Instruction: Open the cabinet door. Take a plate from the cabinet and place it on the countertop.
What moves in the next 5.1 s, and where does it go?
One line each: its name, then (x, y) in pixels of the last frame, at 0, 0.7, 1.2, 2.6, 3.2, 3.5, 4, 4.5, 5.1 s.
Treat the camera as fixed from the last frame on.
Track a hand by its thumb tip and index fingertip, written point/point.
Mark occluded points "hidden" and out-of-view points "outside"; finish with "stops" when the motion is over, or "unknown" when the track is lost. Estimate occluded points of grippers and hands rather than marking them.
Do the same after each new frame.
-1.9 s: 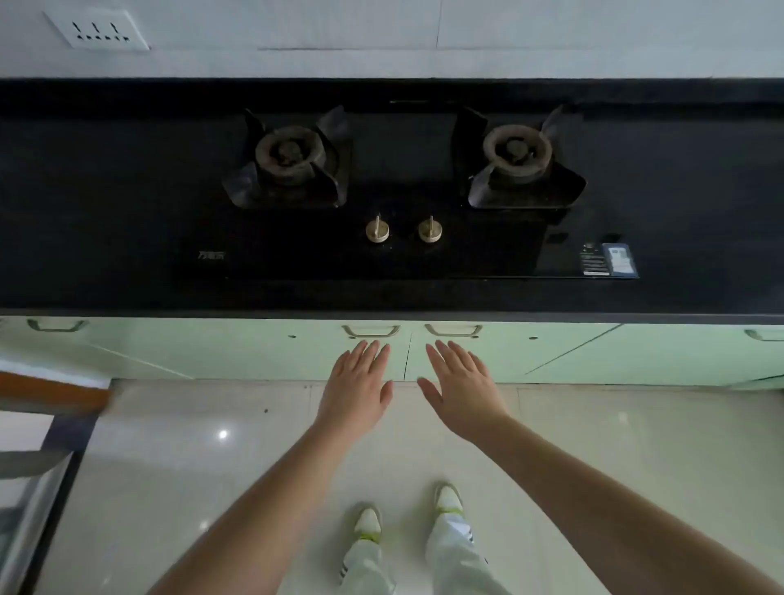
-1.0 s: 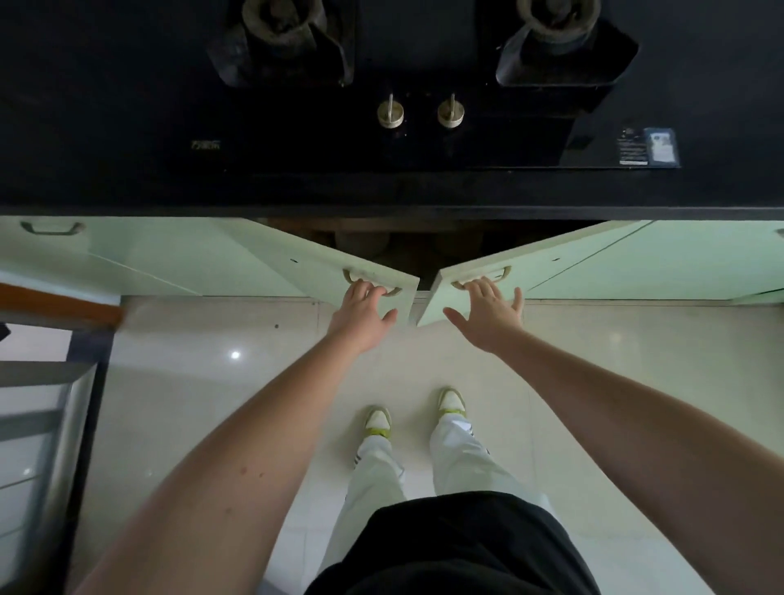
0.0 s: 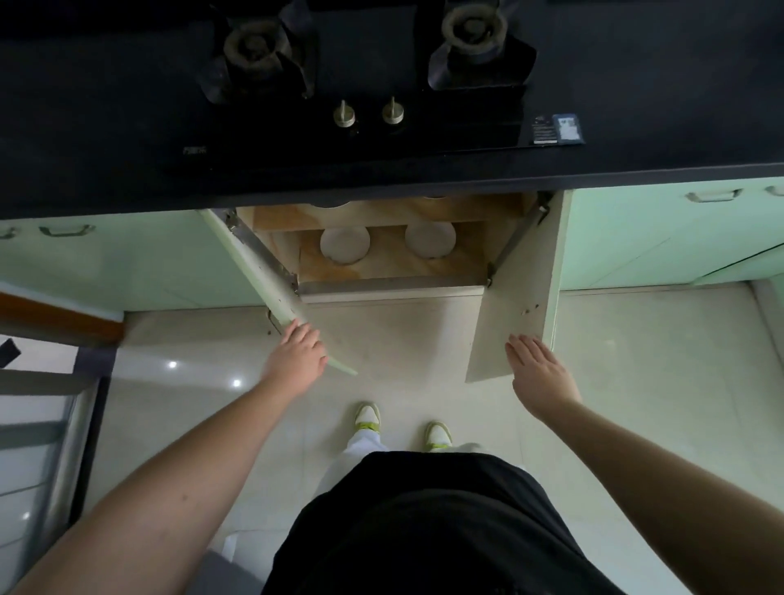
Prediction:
pale green cabinet door: (276, 294) (250, 313) (213, 318) (214, 276) stops
pale green cabinet door: (524, 292) (466, 282) stops
left hand: (323, 355)/(316, 346) (250, 392)/(239, 378) (189, 397)/(182, 382) (313, 252)/(305, 233) (327, 243)/(316, 226) (327, 237)/(316, 226) (329, 221)/(322, 201) (321, 220)/(319, 210) (286, 204)/(288, 200)
right hand: (520, 369)/(508, 338) (440, 370)/(449, 341) (322, 358)/(333, 322) (341, 251)/(347, 228) (343, 241)/(348, 223) (342, 239)/(348, 223) (343, 219)/(347, 199) (354, 209)/(353, 201) (382, 196)/(371, 199)

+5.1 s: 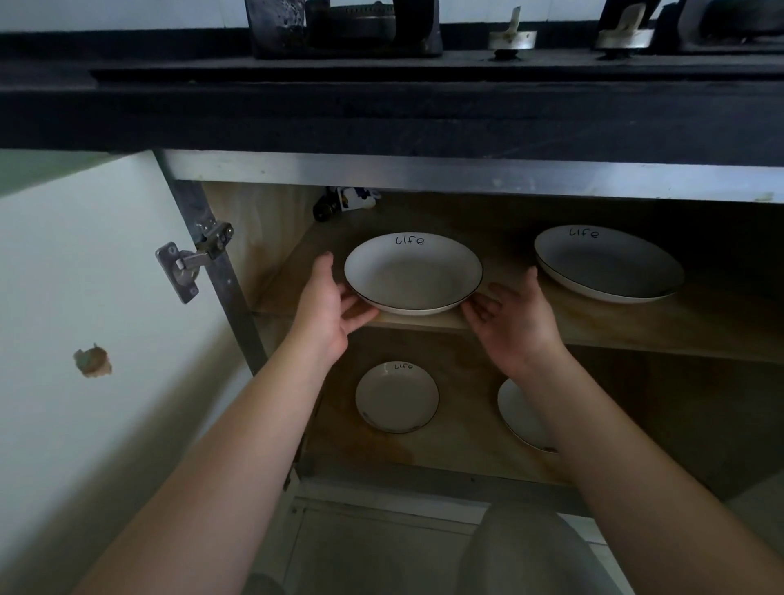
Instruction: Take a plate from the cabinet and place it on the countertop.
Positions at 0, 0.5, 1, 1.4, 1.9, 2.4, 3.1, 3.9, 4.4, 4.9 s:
white "Life" plate: (413, 272) (413, 280) (401, 305) (382, 308) (354, 380) hidden hidden hidden hidden hidden
left hand: (329, 258)/(332, 267) (323, 248)/(338, 272) (304, 266)/(327, 293) (273, 287)/(300, 298) (160, 360)/(227, 369) unknown
right hand: (525, 266)/(485, 286) (513, 259)/(478, 283) (497, 268)/(468, 300) (479, 295)/(454, 304) (513, 346)/(476, 371) unknown

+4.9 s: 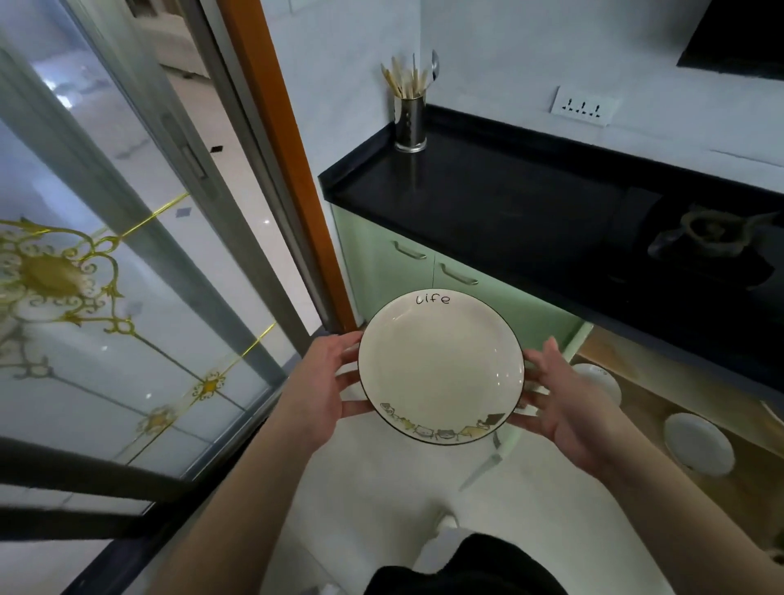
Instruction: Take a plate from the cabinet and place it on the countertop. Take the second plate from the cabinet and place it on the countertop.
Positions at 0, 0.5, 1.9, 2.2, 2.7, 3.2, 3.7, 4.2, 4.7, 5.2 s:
white "Life" plate: (441, 367) (400, 296) (427, 179) (419, 178) (416, 172) (417, 170) (417, 168) stops
left hand: (361, 342)/(378, 336) (351, 293)/(356, 278) (387, 157)/(400, 164) (384, 158)/(395, 166) (387, 151)/(396, 158) (388, 151)/(398, 158) (388, 148)/(391, 158) (398, 141)/(401, 142) (418, 166)/(427, 159) (431, 142)/(452, 135)
right hand: (544, 342)/(500, 355) (478, 265)/(451, 284) (478, 172)/(461, 184) (460, 170)/(450, 187) (453, 166)/(444, 184) (456, 163)/(447, 182) (454, 163)/(451, 182) (443, 156)/(451, 169) (446, 185)/(470, 184) (463, 173)/(496, 165)

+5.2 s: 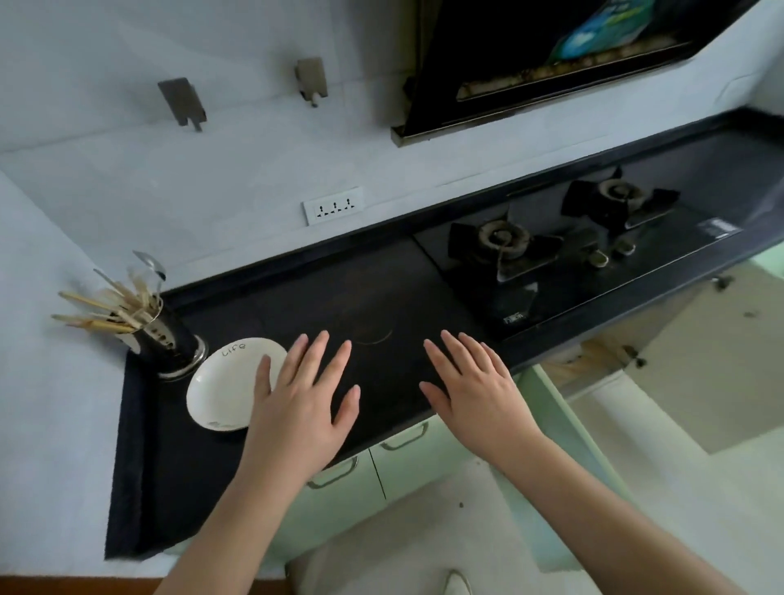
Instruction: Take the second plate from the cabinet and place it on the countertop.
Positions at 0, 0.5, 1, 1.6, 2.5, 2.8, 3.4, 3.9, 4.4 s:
left hand: (353, 388)/(344, 349) (495, 439)/(500, 376) outside outside outside outside outside outside outside/(760, 274)
right hand: (422, 384)/(428, 338) (589, 484)/(604, 429) outside outside outside outside outside outside outside

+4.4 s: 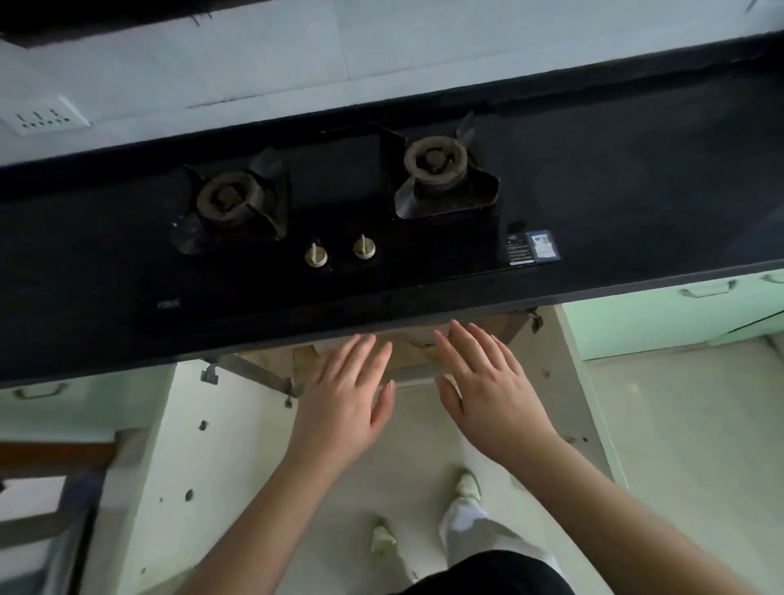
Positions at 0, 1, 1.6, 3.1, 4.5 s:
white "Life" plate: (410, 299) (410, 299) (410, 299) (410, 299) (399, 320)
left hand: (387, 382)/(382, 351) (390, 363)/(383, 340) (392, 338)/(383, 318) (397, 334)/(393, 314) (349, 311)/(357, 306)
right hand: (440, 376)/(440, 335) (413, 366)/(415, 343) (418, 331)/(422, 315) (432, 329)/(436, 311) (447, 307)/(439, 304)

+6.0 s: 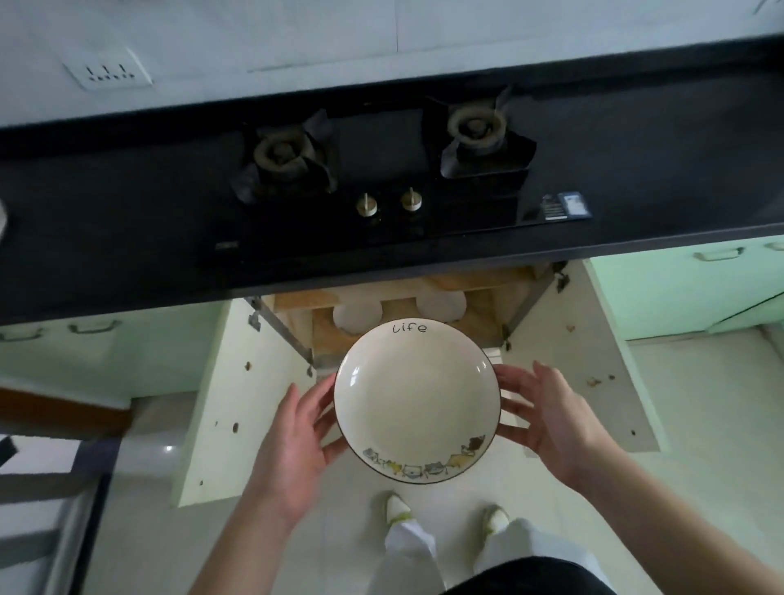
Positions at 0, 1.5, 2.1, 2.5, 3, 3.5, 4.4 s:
white "Life" plate: (418, 400) outside outside outside outside outside outside
left hand: (297, 383)/(339, 370) outside outside outside outside outside outside
right hand: (533, 363)/(488, 371) outside (95, 461)/(51, 498) outside outside outside outside

